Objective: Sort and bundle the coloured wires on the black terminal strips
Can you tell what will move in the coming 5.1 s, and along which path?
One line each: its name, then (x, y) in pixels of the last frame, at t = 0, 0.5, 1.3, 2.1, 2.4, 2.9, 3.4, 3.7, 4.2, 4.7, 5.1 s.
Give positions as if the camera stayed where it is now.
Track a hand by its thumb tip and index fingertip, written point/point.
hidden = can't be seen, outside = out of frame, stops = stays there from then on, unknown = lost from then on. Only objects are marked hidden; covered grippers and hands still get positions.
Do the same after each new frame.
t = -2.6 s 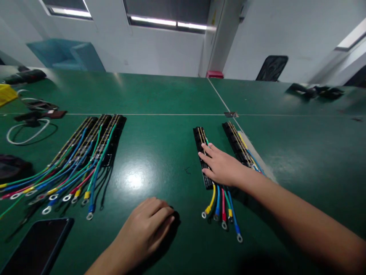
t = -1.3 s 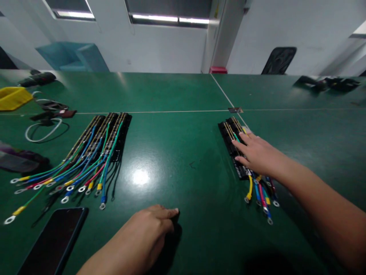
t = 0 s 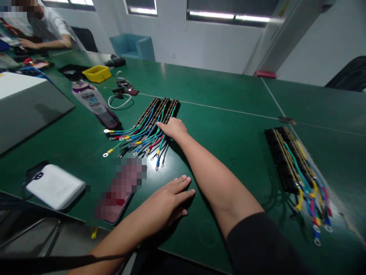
black terminal strip with coloured wires: (170, 119) (177, 123) (222, 153) (227, 162) (227, 158) (227, 157) (228, 157) (227, 156) (230, 154) stops
left hand: (184, 210)/(196, 193) (184, 209)/(196, 192) (205, 188)/(198, 188) (227, 209)/(211, 208) (225, 199)/(210, 199) (224, 195)/(210, 196) (225, 194)/(210, 195) (223, 198)/(211, 198) (226, 205)/(221, 204) (222, 200)/(214, 197) (221, 203)/(214, 195)
right hand: (157, 122)/(168, 125) (180, 125)/(181, 128) (229, 163)/(232, 173) (231, 199)/(235, 203) (229, 210)/(224, 208) (227, 200)/(223, 200) (226, 202)/(222, 203) (227, 194)/(223, 193) (222, 189)/(215, 183) (220, 186)/(219, 186) (218, 182)/(220, 190)

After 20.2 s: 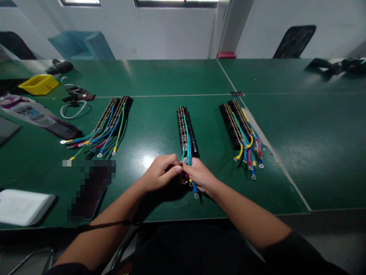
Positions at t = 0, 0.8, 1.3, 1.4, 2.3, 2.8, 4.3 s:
left hand: (181, 167)/(176, 171) (181, 172)/(177, 180) (181, 174)/(177, 181) (181, 175)/(178, 180) (180, 173)/(173, 177) (179, 176)/(173, 173) (175, 173)/(173, 172)
right hand: (176, 165)/(182, 168) (180, 159)/(182, 165) stops

